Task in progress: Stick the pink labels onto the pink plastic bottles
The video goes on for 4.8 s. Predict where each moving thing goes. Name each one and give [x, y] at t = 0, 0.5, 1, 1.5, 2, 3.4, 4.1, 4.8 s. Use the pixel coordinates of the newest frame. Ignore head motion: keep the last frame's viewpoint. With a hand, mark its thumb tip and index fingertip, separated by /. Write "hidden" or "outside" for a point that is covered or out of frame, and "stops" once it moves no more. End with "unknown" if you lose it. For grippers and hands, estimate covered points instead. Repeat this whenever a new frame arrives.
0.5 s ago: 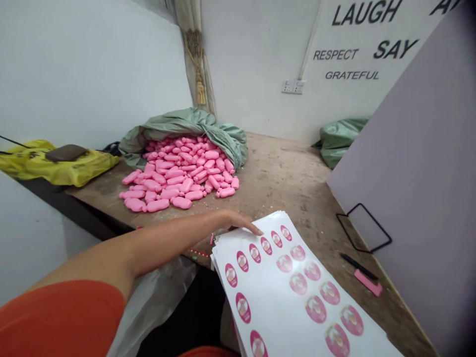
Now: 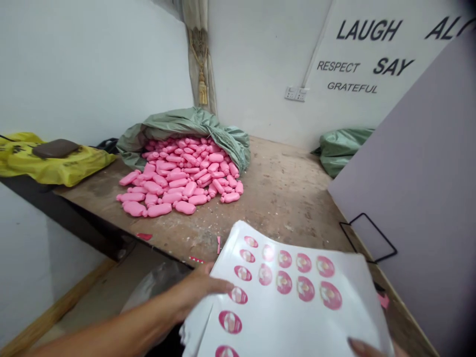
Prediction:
stack of pink label sheets: [286, 302] [264, 248] [260, 246] [266, 253] [263, 256] [261, 253] stops
left hand: [239, 291]/[242, 277] [252, 296]/[263, 290] [228, 319]/[228, 313] [221, 279]/[232, 261] [238, 235]/[236, 237] [224, 249]/[224, 251] [215, 263]/[222, 243] [239, 227]/[238, 211]

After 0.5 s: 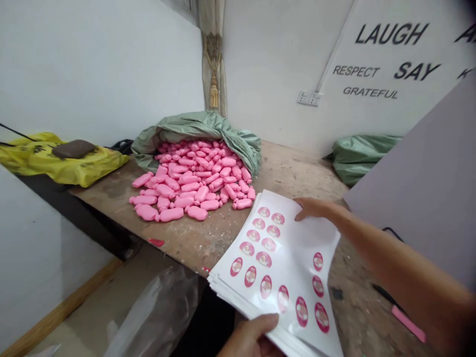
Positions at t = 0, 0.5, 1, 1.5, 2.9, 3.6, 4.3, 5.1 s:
stack of pink label sheets: [283, 263] [280, 261] [287, 269] [286, 274] [283, 269] [284, 267] [278, 263] [283, 262]
left hand: [275, 320]/[285, 311] [250, 345]/[247, 336] [240, 296]/[250, 276] [259, 249]/[255, 249] [242, 262]/[242, 264] [233, 278]/[239, 254] [254, 237]/[251, 218] [256, 240]/[254, 222]
right hand: [291, 215]/[289, 211] [280, 330]/[275, 285] [295, 336]/[280, 303] [310, 280]/[296, 277] [297, 307]/[284, 293] [288, 335]/[288, 298] [331, 262]/[328, 252] [319, 279]/[319, 258]

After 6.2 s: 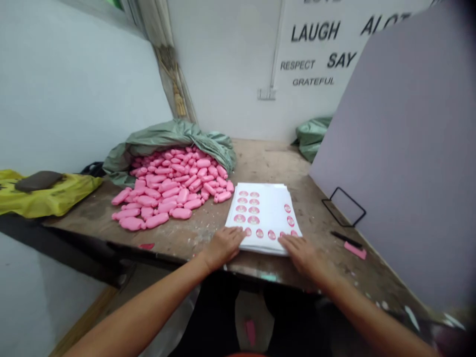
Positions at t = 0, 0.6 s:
left hand: [236, 247]/[248, 234] [240, 309]/[255, 293]
right hand: [295, 249]/[280, 240] [283, 267]/[278, 247]

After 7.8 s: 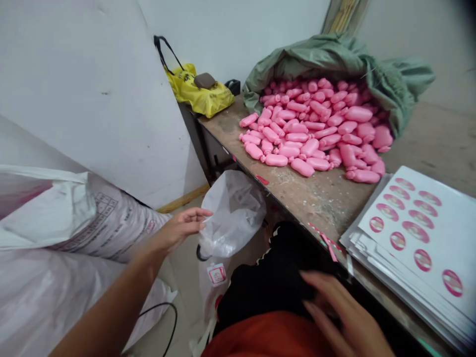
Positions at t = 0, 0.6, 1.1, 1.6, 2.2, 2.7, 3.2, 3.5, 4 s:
clear plastic bag: [231, 218] [222, 255] [228, 206] [286, 257] [344, 302] [332, 314] [325, 306] [326, 306] [353, 313]
left hand: [207, 225]/[210, 216] [209, 209]/[205, 204] [197, 146]/[189, 137] [269, 213]/[266, 207] [318, 343]/[325, 343] [355, 336]/[341, 325] [321, 280]/[324, 268] [309, 265]/[310, 250] [295, 258]/[298, 237]
right hand: [300, 284]/[290, 257] [260, 273]/[258, 275] [266, 253]/[265, 245] [331, 303]/[325, 292] [356, 340]/[341, 338] outside/[352, 313] outside/[362, 308] [379, 316]/[374, 292] outside

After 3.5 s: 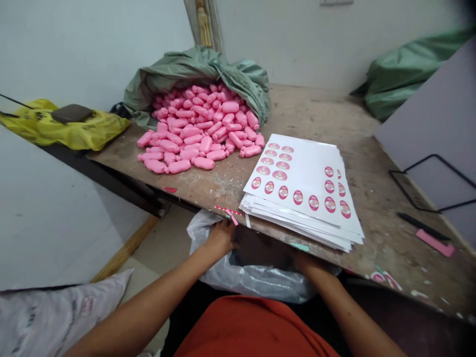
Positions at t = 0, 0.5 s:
left hand: [239, 239]/[238, 227] [222, 241]/[224, 222]
right hand: [287, 244]/[285, 230] [298, 295]/[290, 299]

